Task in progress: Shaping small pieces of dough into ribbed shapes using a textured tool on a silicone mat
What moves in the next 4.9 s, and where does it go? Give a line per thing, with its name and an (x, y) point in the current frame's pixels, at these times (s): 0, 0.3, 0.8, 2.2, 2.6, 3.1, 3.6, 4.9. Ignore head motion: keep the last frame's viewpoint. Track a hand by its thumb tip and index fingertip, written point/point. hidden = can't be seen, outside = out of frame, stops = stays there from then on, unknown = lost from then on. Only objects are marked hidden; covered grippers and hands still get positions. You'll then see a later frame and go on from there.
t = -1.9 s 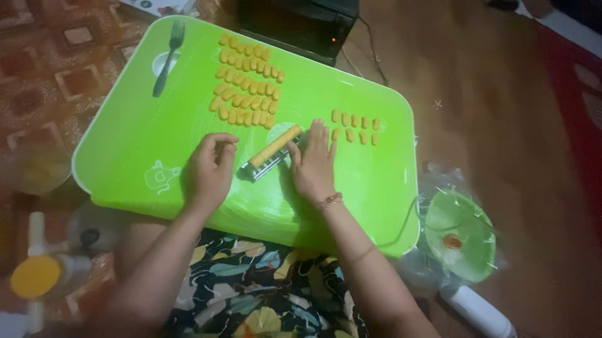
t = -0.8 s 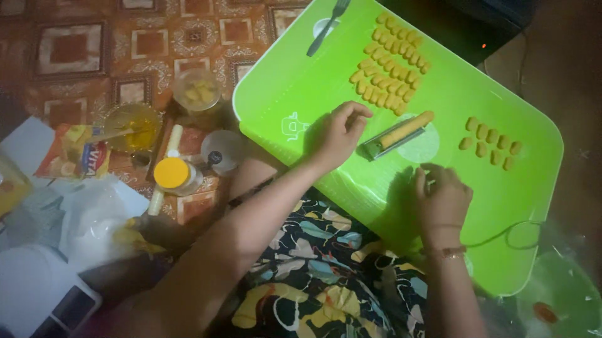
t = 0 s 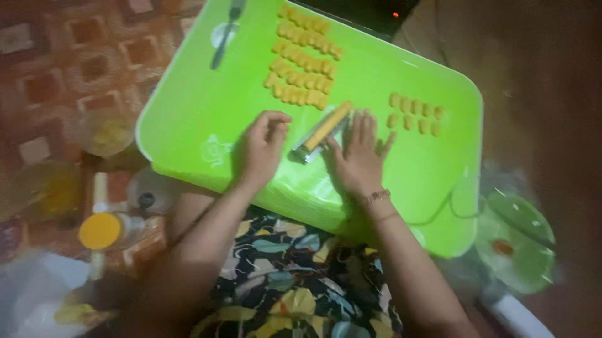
ridged metal cutter with yellow handle: (323, 132) (323, 132) (323, 132) (323, 132) (330, 130) (400, 174) (393, 172) (395, 171)
left hand: (281, 127)/(285, 121) (278, 129)/(284, 123) (279, 128)/(286, 122) (279, 130)/(286, 124) (322, 142)/(319, 133) (384, 169)/(394, 161) stops
right hand: (325, 137)/(354, 113) (364, 157)/(360, 138) (351, 180)/(350, 168) (348, 157)/(342, 128) (431, 154)/(430, 134) (427, 193)/(434, 169) (420, 183)/(421, 167) (423, 181)/(422, 167)

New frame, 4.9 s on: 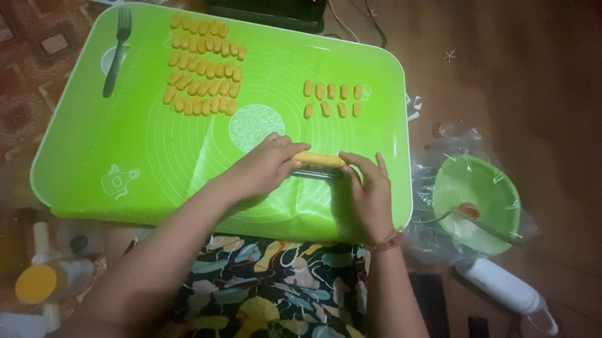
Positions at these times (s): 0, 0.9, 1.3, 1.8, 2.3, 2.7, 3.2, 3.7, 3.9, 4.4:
ridged metal cutter with yellow handle: (314, 162) (252, 105) (225, 140) (227, 145) (226, 143) (226, 144) (226, 137) (286, 171) (327, 188) (333, 188)
left hand: (297, 162)/(310, 149) (231, 123)/(241, 126) (198, 146)/(207, 137) (197, 151)/(207, 139) (196, 149)/(207, 138) (198, 150)/(209, 138) (197, 145)/(206, 136) (281, 198)/(271, 162) (329, 224)/(314, 182) (341, 226)/(325, 186)
right hand: (344, 167)/(340, 153) (363, 177)/(363, 165) (301, 171)/(302, 155) (309, 168)/(309, 164) (319, 146)/(322, 124) (279, 165)/(278, 133) (285, 158)/(286, 128) (362, 184)/(359, 172) (349, 211)/(351, 191) (349, 216)/(350, 191)

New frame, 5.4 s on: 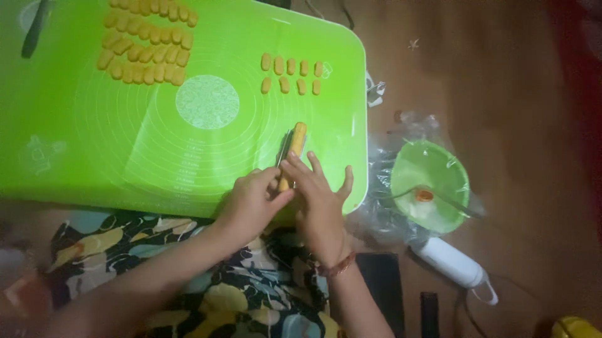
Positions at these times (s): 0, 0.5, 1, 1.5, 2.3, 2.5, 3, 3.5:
ridged metal cutter with yellow handle: (293, 158) (201, 87) (170, 98) (172, 102) stops
left hand: (294, 195)/(285, 179) (187, 127)/(195, 127) (140, 124)/(158, 125) (143, 128)/(159, 126) (144, 127)/(160, 122) (144, 126)/(160, 122) (146, 129)/(161, 125) (149, 129)/(166, 120)
right hand: (300, 187)/(283, 164) (324, 175)/(320, 152) (296, 161)/(291, 143) (295, 153)/(291, 156) (303, 173)/(303, 172) (299, 174)/(303, 176) (290, 171)/(292, 161) (307, 160)/(304, 152)

